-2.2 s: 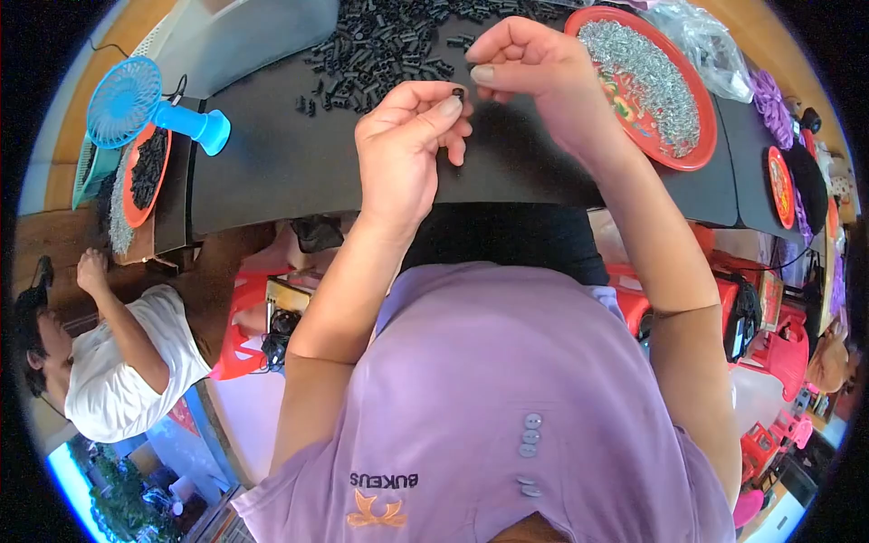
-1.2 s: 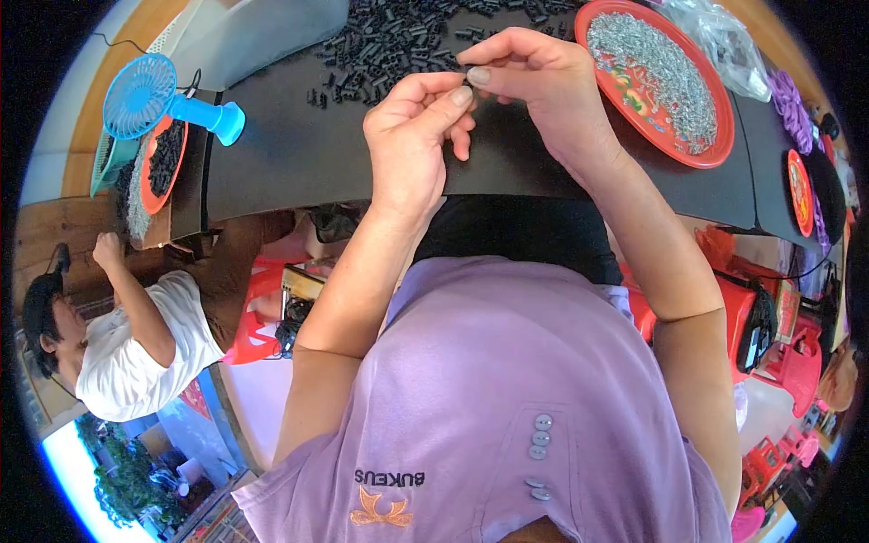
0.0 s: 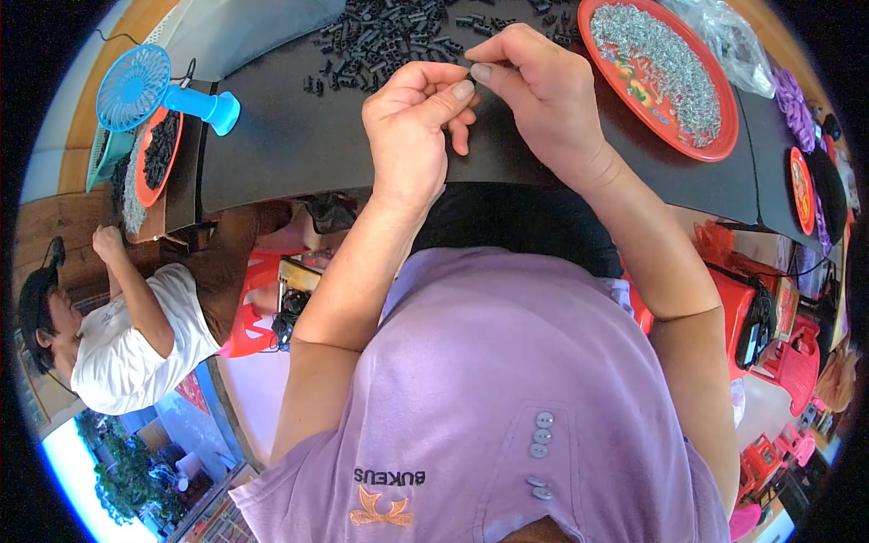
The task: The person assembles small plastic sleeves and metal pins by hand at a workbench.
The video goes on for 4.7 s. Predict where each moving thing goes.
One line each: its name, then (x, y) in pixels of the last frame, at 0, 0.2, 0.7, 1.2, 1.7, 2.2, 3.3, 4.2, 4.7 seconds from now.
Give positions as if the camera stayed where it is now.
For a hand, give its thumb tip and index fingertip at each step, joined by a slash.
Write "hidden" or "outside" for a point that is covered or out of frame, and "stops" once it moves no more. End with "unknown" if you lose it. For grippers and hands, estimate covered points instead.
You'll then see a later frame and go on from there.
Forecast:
black plastic sleeve: (470, 79) (470, 78) (466, 74) (463, 79) (479, 91) (487, 96) hidden hidden hidden
black plastic insert: (471, 67) (471, 67) (466, 64) (461, 62) (478, 77) (488, 85) hidden hidden hidden
left hand: (465, 82)/(467, 74) (465, 81)/(467, 77) (457, 74)/(461, 70) (441, 70)/(449, 63) (432, 63)/(454, 69) (435, 65)/(460, 72) (474, 50)/(477, 38) (522, 114)/(514, 93) (516, 103)/(516, 92)
right hand: (482, 71)/(482, 58) (480, 73)/(483, 61) (484, 82)/(470, 56) (462, 96)/(461, 54) (473, 103)/(489, 81) (472, 104)/(487, 74) (548, 155)/(560, 136) (548, 97)/(534, 107) (526, 122)/(521, 125)

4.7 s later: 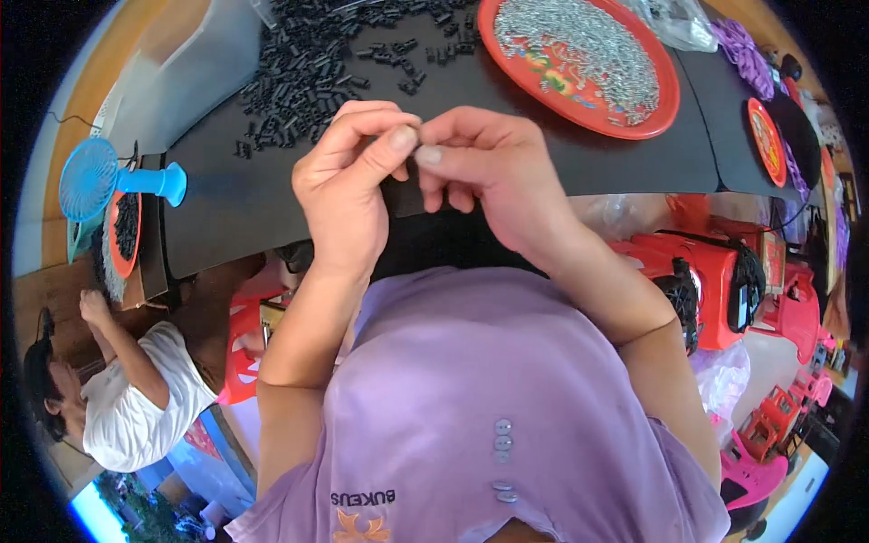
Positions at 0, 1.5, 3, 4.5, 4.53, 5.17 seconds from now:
black plastic sleeve: (415, 134) (418, 117) (428, 127) (409, 118) stops
black plastic insert: hidden hidden (423, 76) (404, 104) (403, 104) (409, 109)
left hand: (410, 134)/(409, 123) (416, 128)/(415, 116) (426, 140)/(430, 128) (405, 126)/(407, 114) stops
right hand: (424, 151)/(420, 154) (434, 114)/(428, 98) (448, 73)/(433, 65) (412, 101)/(408, 101) (412, 102)/(408, 101) (419, 116)/(418, 102)

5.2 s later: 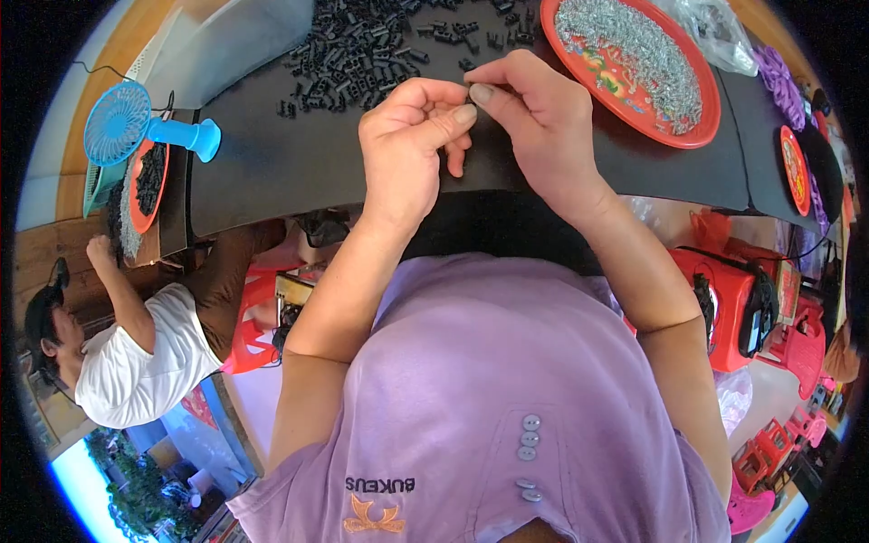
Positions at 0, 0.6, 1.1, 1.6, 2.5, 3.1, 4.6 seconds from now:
black plastic sleeve: (470, 100) (469, 103) (467, 106) (471, 108) (489, 127) (481, 122) (485, 135)
black plastic insert: (470, 87) (469, 89) (467, 91) (471, 93) (488, 114) (482, 109) (484, 123)
left hand: (467, 104)/(466, 96) (462, 101)/(460, 95) (451, 98)/(460, 95) (459, 107)/(469, 101) (448, 100)/(468, 107) (468, 127)/(476, 119) (472, 133)/(483, 125)
right hand: (480, 95)/(479, 82) (476, 128)/(476, 82) (465, 129)/(470, 84) (467, 130)/(473, 90) (467, 134)/(488, 109) (470, 127)/(481, 101) (471, 139)/(482, 110)

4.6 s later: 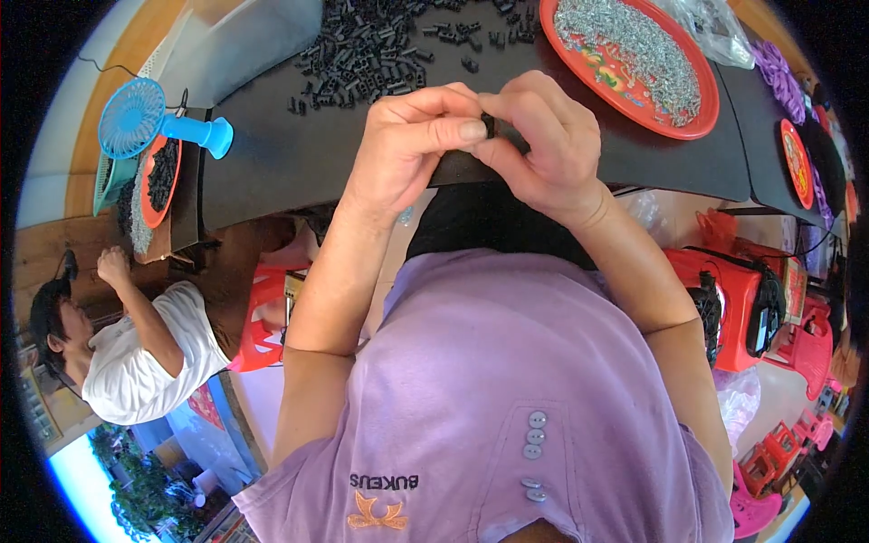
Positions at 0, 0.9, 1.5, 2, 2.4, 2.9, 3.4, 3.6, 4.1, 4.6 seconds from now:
black plastic sleeve: hidden hidden hidden hidden hidden (470, 44) (496, 80) (493, 83) (486, 88) (486, 93)
left hand: (475, 125)/(485, 118) outside (413, 48)/(412, 36) (463, 22)/(458, 16) (462, 27)/(462, 16) (461, 43)/(469, 32) (493, 91)/(490, 80) (486, 93)/(484, 82) (478, 100)/(476, 82) (488, 101)/(492, 87)
right hand: (474, 132)/(484, 103) (512, 169)/(516, 138) (519, 171)/(523, 143) (518, 172)/(525, 145) (519, 176)/(523, 147) (518, 171)/(522, 146) (513, 80)/(519, 87) (501, 79)/(501, 91) (501, 94)/(488, 108) (600, 106)/(609, 91)

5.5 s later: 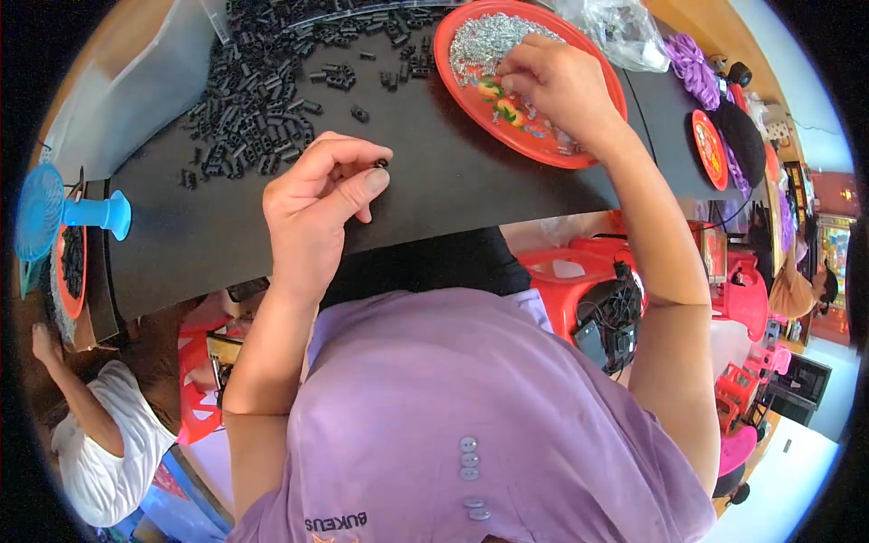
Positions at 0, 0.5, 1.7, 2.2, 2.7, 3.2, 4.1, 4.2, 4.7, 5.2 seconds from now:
black plastic sleeve: (382, 163) (379, 160) (378, 150) (385, 157) (379, 146) (367, 137) (360, 138) (360, 138) (361, 139) (365, 143)
small metal pin: hidden (508, 77) (380, 142) (388, 155) hidden hidden hidden hidden hidden hidden
left hand: (382, 172)/(382, 153) (380, 168)/(381, 153) (379, 156)/(376, 151) (383, 163)/(380, 149) (376, 157)/(382, 144) (365, 148)/(372, 133) (358, 146)/(358, 136) stops
right hand: (513, 76)/(510, 70) (520, 85)/(517, 71) (390, 140)/(387, 128) (405, 153)/(396, 141) (398, 33)/(392, 24) (376, 41)/(375, 38) (372, 118)/(360, 110) (370, 119)/(360, 111) (368, 130)/(364, 118) (379, 130)/(373, 119)

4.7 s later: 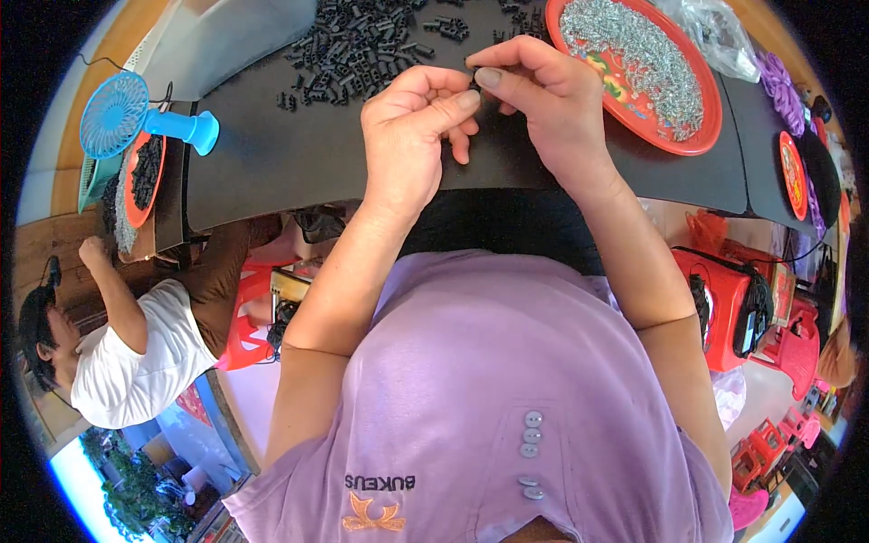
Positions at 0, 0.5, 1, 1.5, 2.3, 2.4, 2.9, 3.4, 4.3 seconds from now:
left hand: (468, 92)/(469, 83) (471, 97)/(473, 86) (480, 99)/(475, 90) (481, 100)/(475, 93) (461, 89)/(465, 83) (462, 91)/(468, 87) (463, 93)/(466, 86) (455, 87)/(461, 83) (447, 88)/(458, 82)
right hand: (483, 78)/(479, 68) (493, 80)/(489, 68) (491, 84)/(483, 74) (488, 89)/(488, 76) (489, 97)/(479, 69) (489, 100)/(479, 70) (485, 73)/(481, 63) (479, 98)/(471, 63) (466, 107)/(469, 75)

